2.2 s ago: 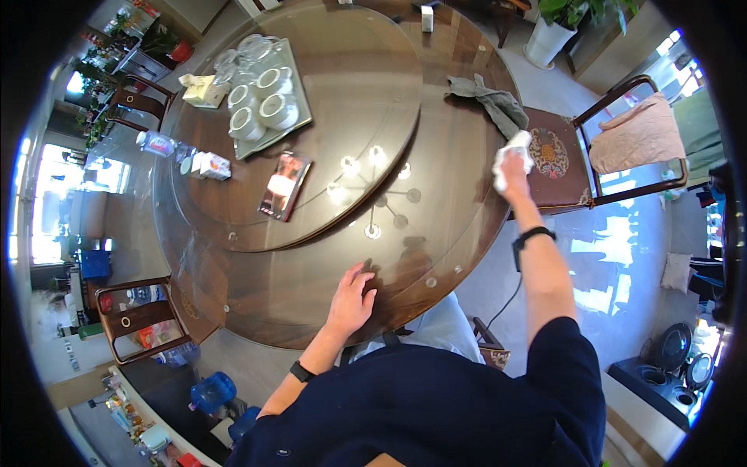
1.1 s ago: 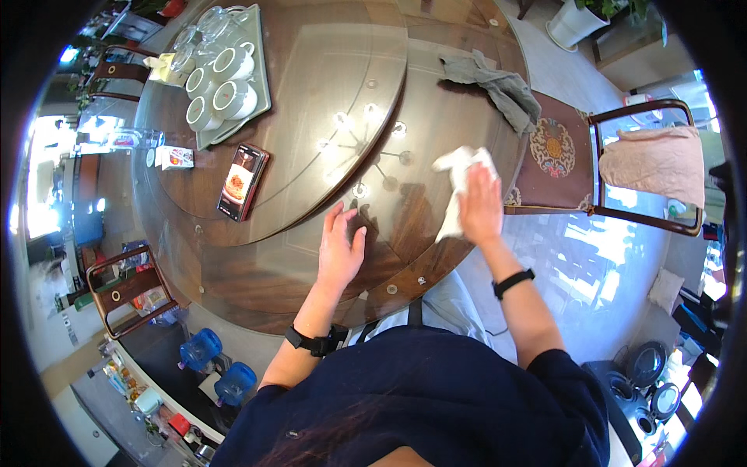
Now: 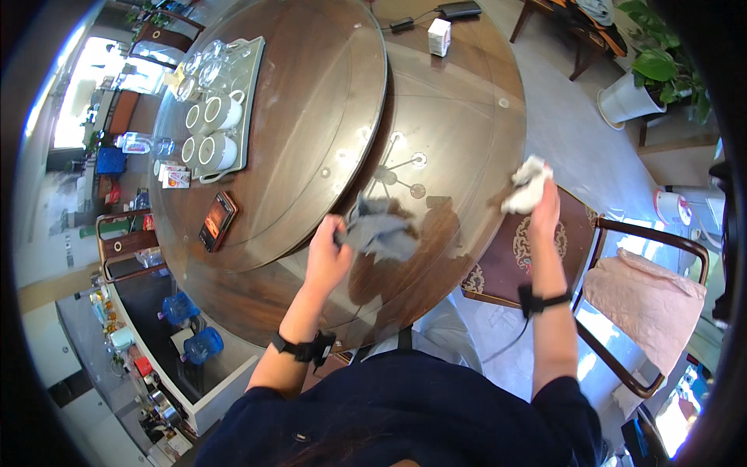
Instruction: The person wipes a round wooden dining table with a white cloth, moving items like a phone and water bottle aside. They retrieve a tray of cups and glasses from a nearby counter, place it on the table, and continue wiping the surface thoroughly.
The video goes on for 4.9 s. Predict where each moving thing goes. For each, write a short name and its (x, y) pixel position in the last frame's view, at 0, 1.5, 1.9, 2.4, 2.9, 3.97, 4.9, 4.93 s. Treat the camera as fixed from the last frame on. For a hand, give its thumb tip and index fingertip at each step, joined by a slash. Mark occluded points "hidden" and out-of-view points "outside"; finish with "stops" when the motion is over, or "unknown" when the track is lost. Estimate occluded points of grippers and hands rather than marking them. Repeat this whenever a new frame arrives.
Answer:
white wiping cloth: (528, 184) (383, 169) (512, 101) (475, 95) (420, 89) (436, 85) hidden hidden
gray rag: (378, 230) (359, 281) stops
left hand: (344, 242)/(343, 229) (398, 264)/(384, 245) (397, 266)/(384, 247) (396, 268)/(384, 249) (396, 272)/(385, 251) (397, 270)/(387, 251) stops
right hand: (542, 181)/(538, 164) (377, 204)/(375, 176) (495, 100)/(514, 86) (457, 121)/(466, 97) (415, 71)/(398, 50) (403, 98)/(411, 75) (366, 187)/(358, 177) (362, 200)/(353, 190)

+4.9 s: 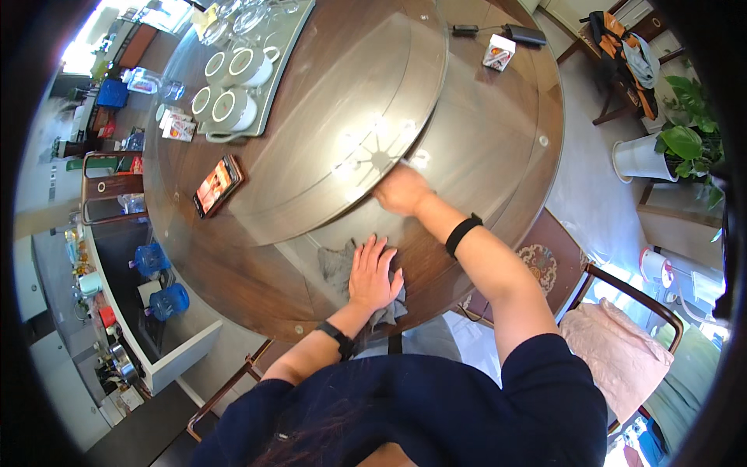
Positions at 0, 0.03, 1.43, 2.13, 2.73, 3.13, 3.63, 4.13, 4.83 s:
white wiping cloth: hidden hidden (443, 237) (343, 295) (303, 301) (335, 304) (382, 283) (294, 317) (244, 287)
gray rag: (357, 278) (356, 277) (415, 201) stops
left hand: (399, 270)/(393, 249) (399, 270)/(392, 249) (365, 244)/(335, 208) (269, 335)/(257, 327) (302, 352)/(289, 342) (312, 366)/(299, 358) (305, 360)/(291, 353) (286, 350)/(273, 341) (273, 350)/(261, 340)
right hand: (384, 184)/(377, 171) (377, 197)/(369, 183) (447, 261)/(449, 231) (352, 300)/(351, 273) (312, 339)/(300, 315) (341, 340)/(326, 320) (386, 318)/(376, 295) (306, 329)/(288, 310) (260, 310)/(241, 289)

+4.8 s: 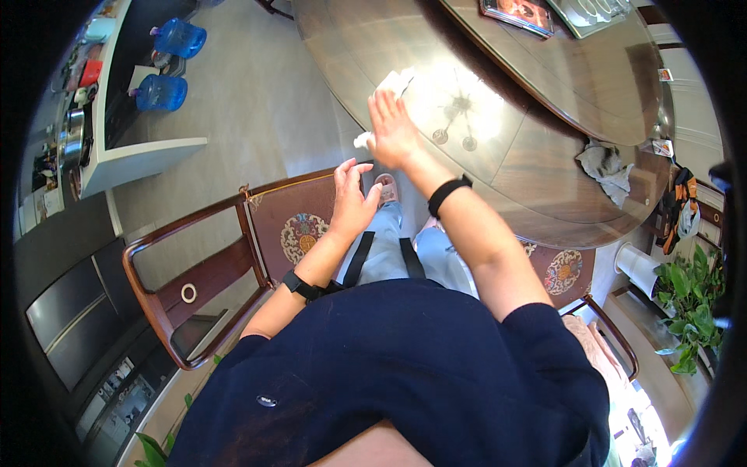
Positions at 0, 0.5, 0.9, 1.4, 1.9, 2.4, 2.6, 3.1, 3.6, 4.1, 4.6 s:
white wiping cloth: (389, 96) (461, 150) (387, 93) (402, 131) (420, 165) (453, 146) (494, 131) (503, 171) (519, 166) (378, 55) (520, 180)
left hand: (377, 187)/(368, 167) (360, 163)/(350, 146) (362, 139)/(348, 120) (393, 120)/(391, 118) (420, 134)/(414, 138) (415, 115)/(424, 121) (472, 110)/(470, 95) (473, 166)/(475, 149) (363, 104)/(367, 97) (349, 87)/(353, 79) (373, 66)/(372, 59)
right hand: (380, 133)/(382, 95) (440, 176)/(447, 145) (408, 75)/(387, 72) (436, 100)/(405, 103) (439, 124)/(428, 125) (491, 129)/(487, 128) (526, 129)/(530, 120) (507, 185)/(530, 173) (512, 157)/(545, 157) (363, 77)/(379, 47) (508, 179)/(543, 179)

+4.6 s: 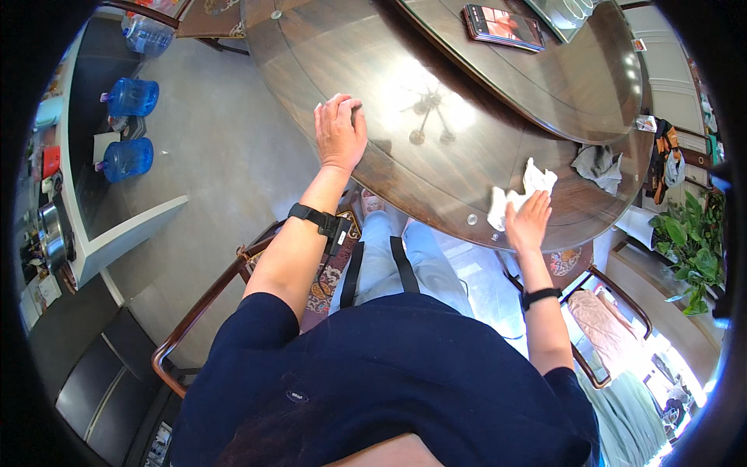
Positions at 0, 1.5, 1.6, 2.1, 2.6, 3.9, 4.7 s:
white wiping cloth: (519, 194) (377, 146) (403, 178) (427, 180) (397, 169) (303, 77) outside
left hand: (358, 111)/(355, 104) (348, 108)/(337, 101) (349, 108)/(338, 101) (334, 169)/(319, 159) (310, 202)/(291, 190) (196, 102)/(189, 86) (240, 20)/(242, 4)
right hand: (509, 195)/(541, 188) (380, 195)/(373, 167) (419, 218)/(415, 191) (415, 215)/(421, 180) (413, 205)/(407, 174) (290, 98)/(316, 64) outside

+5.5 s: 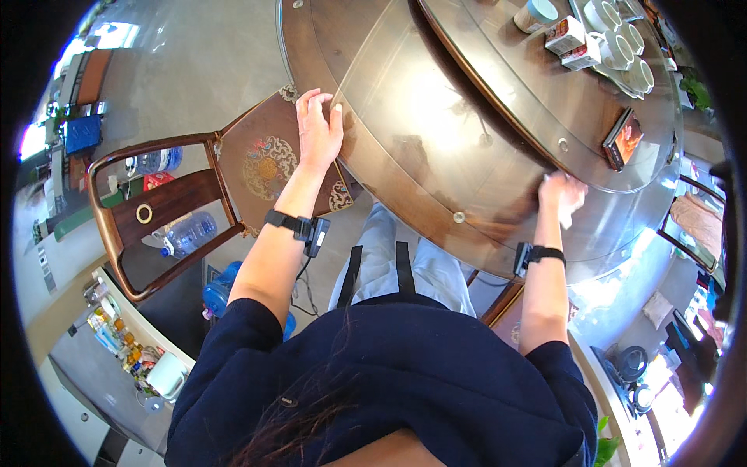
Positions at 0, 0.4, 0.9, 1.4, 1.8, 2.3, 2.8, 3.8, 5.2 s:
white wiping cloth: (567, 201) (433, 75) (433, 172) (408, 18) (403, 124) (416, 185) (400, 160) (369, 104) (526, 257)
left hand: (337, 107)/(327, 96) (349, 87)/(337, 77) (353, 91)/(341, 83) (355, 92)/(341, 82) (350, 88)/(336, 79) (349, 85)/(335, 77) (349, 82)/(333, 74) (312, 66)/(313, 57) (352, 63)/(346, 45)
right hand: (551, 171)/(564, 171) (422, 87)/(433, 59) (417, 188)/(435, 157) (401, 33)/(424, 10) (401, 153)/(405, 120) (400, 215)/(404, 177) (394, 194)/(393, 158) (377, 104)/(378, 93) (543, 283)/(550, 258)

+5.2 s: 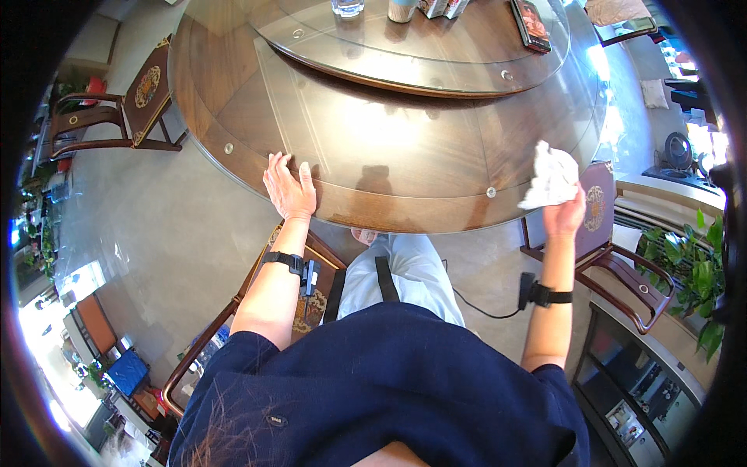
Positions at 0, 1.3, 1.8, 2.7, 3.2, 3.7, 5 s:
white wiping cloth: (550, 177) (450, 161) (478, 160) (581, 116) (484, 127) (589, 90) (570, 159)
left hand: (306, 164)/(287, 155) (303, 167)/(281, 158) (445, 160)/(426, 141) (444, 161)/(421, 141) (445, 160)/(421, 141) (447, 163)/(422, 143) (362, 185)/(339, 167)
right hand: (576, 183)/(564, 162) (437, 179)/(456, 147) (465, 194)/(481, 162) (565, 127)/(583, 124) (475, 153)/(478, 122) (581, 91)/(594, 101) (550, 170)/(564, 160)

